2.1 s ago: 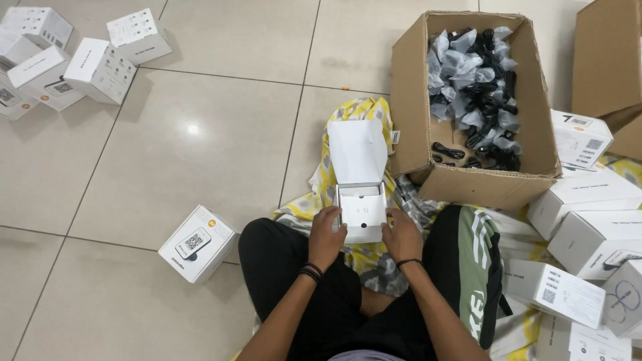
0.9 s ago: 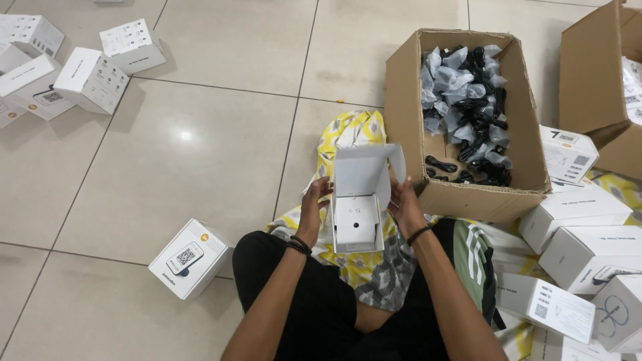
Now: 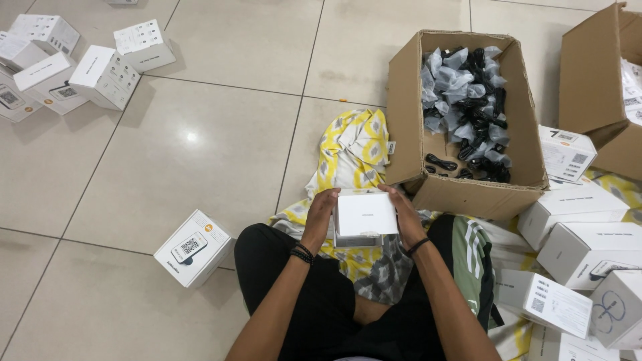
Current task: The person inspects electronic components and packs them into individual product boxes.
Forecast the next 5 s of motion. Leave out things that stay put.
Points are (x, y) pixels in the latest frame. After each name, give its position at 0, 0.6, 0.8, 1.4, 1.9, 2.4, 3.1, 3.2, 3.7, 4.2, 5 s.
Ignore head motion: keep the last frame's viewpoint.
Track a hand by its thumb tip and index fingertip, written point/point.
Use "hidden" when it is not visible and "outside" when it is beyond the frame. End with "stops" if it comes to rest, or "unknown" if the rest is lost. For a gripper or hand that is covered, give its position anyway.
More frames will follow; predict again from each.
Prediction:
white product box: (362, 218) (362, 220) (365, 222) (361, 220) (355, 209) (605, 256) hidden hidden hidden (627, 176) (627, 176)
white product box: (194, 249) (194, 249) (194, 249) (194, 249) (194, 249) (194, 249) (194, 249) (194, 249) (193, 212) (341, 207) (351, 204)
left hand: (334, 193)/(339, 191) (339, 222)/(333, 213) (334, 216)/(335, 206) (336, 212)/(338, 197) (346, 221)/(334, 204) (573, 314)/(593, 282) (276, 237)/(269, 222) (216, 251)/(193, 245) (174, 236)/(168, 230) (332, 228)/(321, 220) (342, 226)/(347, 229)
right hand: (394, 188)/(378, 187) (386, 222)/(383, 214) (407, 216)/(390, 209) (401, 209)/(389, 203) (386, 220)/(391, 200) outside (317, 228)/(313, 222) (264, 228)/(264, 220) (228, 208)/(233, 195) (358, 212)/(376, 202) (371, 263)/(369, 251)

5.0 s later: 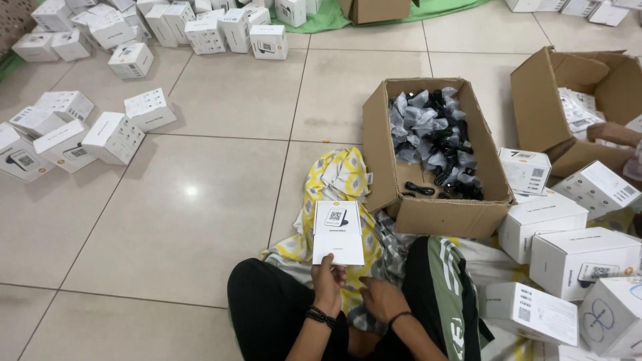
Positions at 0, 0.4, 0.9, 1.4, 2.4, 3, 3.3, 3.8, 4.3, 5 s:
white product box: (338, 233) (329, 246) (336, 246) (337, 249) (334, 243) stops
white cardboard insert: hidden hidden (340, 247) (341, 250) (262, 222) stops
coiled black cable: hidden hidden hidden hidden (412, 189) (444, 174) (448, 166) (397, 209) (353, 260) (342, 240)
adapter in translucent bag: hidden hidden hidden hidden hidden (419, 140) (437, 145) (342, 208) (322, 248) (320, 271)
left hand: (331, 254)/(337, 257) (332, 269)/(336, 265) (330, 198)/(307, 177) (336, 251)/(334, 236) (377, 171)/(374, 151) (426, 157)/(422, 145) (431, 147)/(433, 148) (343, 205)/(345, 204) (318, 241)/(310, 259) (306, 259)/(313, 259)
right hand: (364, 291)/(362, 280) (348, 296)/(349, 285) (346, 284)/(343, 259) (345, 290)/(346, 267) (416, 191)/(414, 181) (443, 176)/(448, 173) (445, 169)/(450, 165) (393, 213)/(396, 201) (346, 258)/(342, 252) (332, 244)/(338, 233)

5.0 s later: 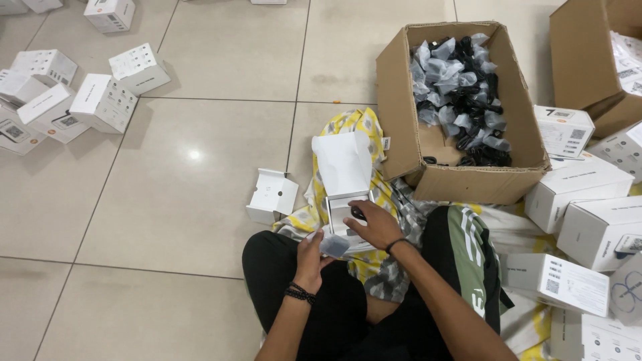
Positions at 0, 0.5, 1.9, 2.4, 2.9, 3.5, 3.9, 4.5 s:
white cardboard insert: (273, 195) (273, 195) (273, 195) (272, 195) (346, 211) (350, 220) stops
adapter in translucent bag: (334, 244) (349, 235) (346, 211) (350, 210) hidden hidden hidden hidden
left hand: (320, 232)/(327, 232) (336, 223)/(341, 224) (332, 231)/(328, 204) (277, 210)/(265, 206) (325, 223)/(316, 203) (335, 229)/(327, 215) (332, 237)/(325, 219) (314, 174)/(304, 178)
right hand: (347, 218)/(353, 205) (350, 245)/(351, 222) (348, 220)/(352, 207) (270, 185)/(269, 172) (365, 214)/(368, 195) (372, 224)/(374, 206) (374, 231)/(368, 221) (379, 169)/(369, 177)

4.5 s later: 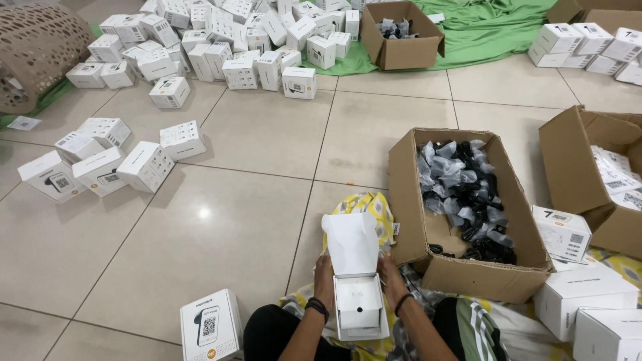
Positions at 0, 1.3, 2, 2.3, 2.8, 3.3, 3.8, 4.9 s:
white product box: (359, 301) (364, 288) (365, 292) stops
left hand: (327, 251)/(316, 254) (336, 256)/(347, 256) (337, 267)/(347, 261) (339, 266)/(341, 262) (336, 263)/(344, 261) (340, 266)/(343, 263) stops

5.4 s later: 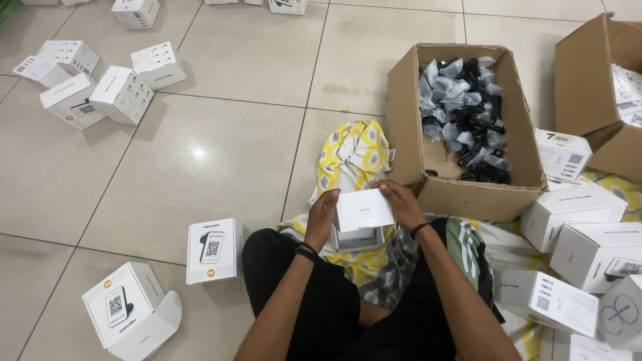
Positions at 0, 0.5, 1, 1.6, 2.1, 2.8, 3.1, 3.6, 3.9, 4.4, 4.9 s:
white product box: (362, 219) (358, 224) (363, 218) (356, 219) (558, 235) outside stops
white product box: (215, 251) (215, 251) (215, 251) (215, 251) (215, 251) (215, 251) (215, 251) (199, 248) (228, 197) (345, 213) (346, 222)
left hand: (335, 194)/(339, 193) (348, 233)/(330, 219) (335, 215)/(332, 202) (340, 229)/(330, 215) (550, 269)/(546, 221) (383, 219)/(384, 206) (227, 261)/(222, 251) (181, 261)/(176, 266) (211, 223)/(195, 215) (325, 233)/(330, 236) (323, 203)/(313, 202)
right hand: (383, 185)/(372, 190) (374, 225)/(380, 201) (403, 203)/(387, 193) (379, 228)/(383, 213) (621, 277)/outside (431, 212)/(424, 207) (240, 249)/(237, 243) (200, 236)/(223, 217) (251, 215)/(259, 186) (352, 226)/(373, 213) (365, 218)/(366, 219)

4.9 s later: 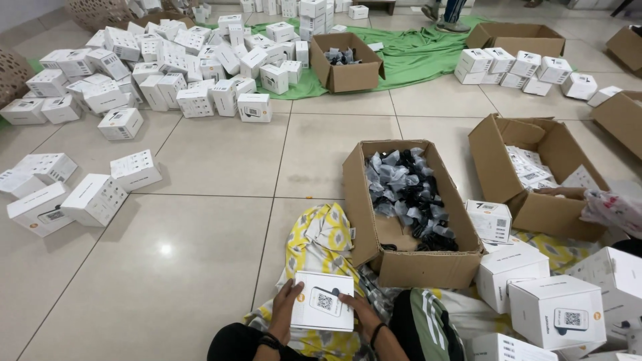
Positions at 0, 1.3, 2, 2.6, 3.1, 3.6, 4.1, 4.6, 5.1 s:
white product box: (323, 301) (326, 284) (328, 295) stops
white cardboard insert: hidden hidden (328, 295) (334, 302) (278, 258) (267, 268) (270, 276) stops
adapter in translucent bag: hidden hidden hidden hidden hidden hidden hidden (400, 207) (377, 234)
left hand: (298, 283)/(289, 283) (320, 324)/(327, 301) (307, 247)/(281, 222) (329, 304)/(330, 281) (278, 267)/(261, 246) (294, 261)/(286, 245) (403, 224)/(401, 226) (403, 213)/(401, 215) (369, 230)/(368, 232)
right hand: (340, 294)/(343, 295) (338, 335)/(338, 316) (337, 334)/(328, 317) (333, 346)/(331, 338) (327, 339)/(328, 322) (422, 224)/(425, 224) (432, 233)/(433, 227) (439, 228)/(443, 225) (441, 228)/(445, 224)

